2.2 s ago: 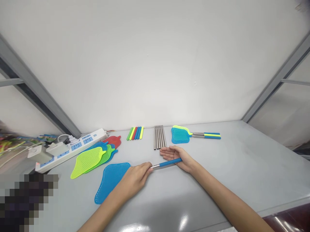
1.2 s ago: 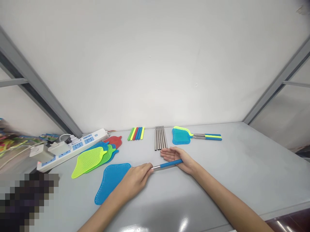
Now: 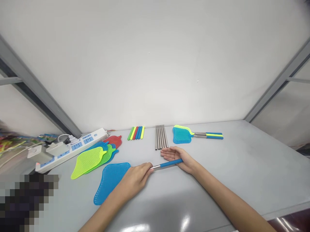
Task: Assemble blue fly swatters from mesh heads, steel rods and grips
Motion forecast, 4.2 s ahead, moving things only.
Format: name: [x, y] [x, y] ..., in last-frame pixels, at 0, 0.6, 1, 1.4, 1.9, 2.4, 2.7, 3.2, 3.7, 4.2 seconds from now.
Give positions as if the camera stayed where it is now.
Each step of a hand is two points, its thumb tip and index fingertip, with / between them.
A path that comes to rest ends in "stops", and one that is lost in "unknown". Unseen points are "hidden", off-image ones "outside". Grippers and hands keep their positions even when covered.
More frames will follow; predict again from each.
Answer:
blue fly swatter with steel rod and blue grip: [145, 170] [145, 169] [147, 171] [144, 175] [144, 177] [144, 172] [145, 171] [142, 167] [139, 166] [139, 166]
left hand: [153, 169]/[152, 174] [153, 169]/[153, 173] [154, 171]/[153, 175] [157, 175]/[155, 178] [159, 175]/[157, 180] [157, 170]/[155, 176] [157, 170]/[155, 176] [153, 167]/[153, 171] [150, 165]/[150, 168] [150, 165]/[151, 167]
right hand: [171, 147]/[164, 149] [171, 147]/[165, 149] [171, 150]/[164, 152] [169, 152]/[162, 156] [167, 154]/[161, 157] [168, 152]/[162, 155] [168, 152]/[161, 153] [176, 148]/[175, 158] [168, 168]/[167, 181] [167, 160]/[163, 159]

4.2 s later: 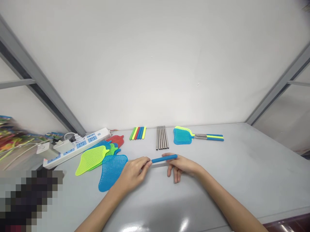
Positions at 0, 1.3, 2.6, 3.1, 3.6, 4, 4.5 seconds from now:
blue fly swatter with steel rod and blue grip: [140, 164] [143, 165] [148, 180] [148, 178] [148, 177] stops
left hand: [151, 164]/[151, 166] [154, 165]/[155, 166] [158, 178]/[153, 181] [158, 175]/[153, 179] [157, 174]/[153, 179] stops
right hand: [167, 159]/[163, 159] [168, 157]/[167, 165] [173, 165]/[175, 174] [173, 163]/[173, 172] stops

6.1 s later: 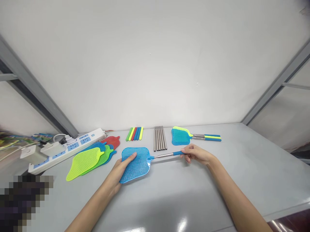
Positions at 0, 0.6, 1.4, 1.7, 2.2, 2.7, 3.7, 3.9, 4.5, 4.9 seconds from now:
blue fly swatter with steel rod and blue grip: [157, 157] [157, 157] [157, 158] [157, 157] [158, 155] [154, 157] [154, 155] stops
left hand: [138, 154]/[140, 155] [136, 153]/[140, 155] [139, 157]/[139, 155] [138, 156]/[140, 153] [137, 154]/[140, 155] [134, 153]/[135, 153] [134, 152]/[135, 152] [133, 152]/[135, 153] [128, 150]/[131, 148] unknown
right hand: [183, 150]/[182, 158] [183, 150]/[182, 158] [180, 152]/[179, 159] [181, 150]/[180, 157] [183, 142]/[180, 148] [182, 147]/[176, 151] [182, 144]/[176, 148] [184, 143]/[177, 148] [184, 145]/[177, 147] [184, 146]/[177, 147]

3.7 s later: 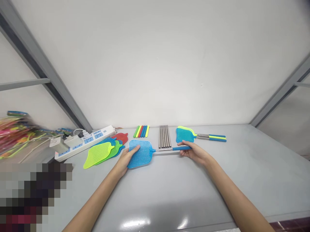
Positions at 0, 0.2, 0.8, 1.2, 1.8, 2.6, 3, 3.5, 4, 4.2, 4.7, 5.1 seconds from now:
blue fly swatter with steel rod and blue grip: [158, 150] [159, 150] [157, 147] [158, 148] [173, 153] [165, 164] [164, 164] [163, 163] [162, 163] [163, 163] [164, 159] [164, 159]
right hand: [184, 141]/[179, 145] [186, 140]/[180, 144] [186, 142]/[180, 144] [186, 142]/[180, 144] [172, 149]/[168, 152] [163, 158]/[170, 163] [164, 159]/[172, 162] [165, 157]/[172, 160] [165, 157]/[173, 160] [165, 156]/[172, 160] [167, 152]/[170, 158] [167, 152]/[168, 157]

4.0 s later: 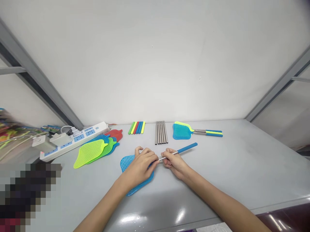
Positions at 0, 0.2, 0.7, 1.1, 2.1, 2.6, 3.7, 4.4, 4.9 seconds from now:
blue fly swatter with steel rod and blue grip: [159, 160] [159, 160] [161, 156] [160, 156] [158, 158] [159, 155] [160, 153] [160, 150] [160, 149]
left hand: [158, 161]/[158, 165] [157, 161]/[158, 165] [157, 163]/[165, 157] [155, 161]/[162, 158] [152, 162]/[158, 165] [153, 157]/[159, 159] [153, 154]/[157, 158] [151, 151]/[153, 154] [148, 150]/[150, 153]
right hand: [162, 154]/[170, 157] [162, 154]/[169, 157] [164, 149]/[167, 155] [164, 149]/[164, 155] [160, 157]/[159, 154] [162, 154]/[162, 151] [164, 152]/[165, 149] [167, 149]/[167, 146] [169, 147]/[169, 144]

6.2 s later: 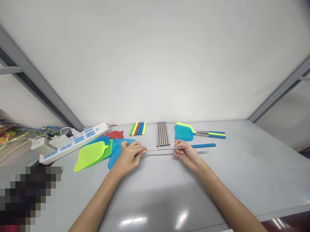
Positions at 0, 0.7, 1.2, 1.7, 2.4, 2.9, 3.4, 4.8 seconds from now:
blue fly swatter with steel rod and blue grip: [162, 150] [161, 150] [160, 148] [157, 151] [146, 156] [147, 157] [144, 159] [145, 154]
left hand: [143, 151]/[147, 154] [143, 152]/[146, 154] [149, 154]/[156, 146] [150, 154]/[156, 147] [157, 159]/[162, 155] [160, 162]/[162, 159] [158, 159]/[157, 164] [155, 156]/[152, 160]
right hand: [178, 146]/[178, 144] [177, 147]/[177, 145] [173, 147]/[168, 147] [171, 149]/[165, 149] [166, 151]/[162, 155] [164, 155]/[166, 165] [163, 157]/[168, 164] [164, 155]/[170, 162]

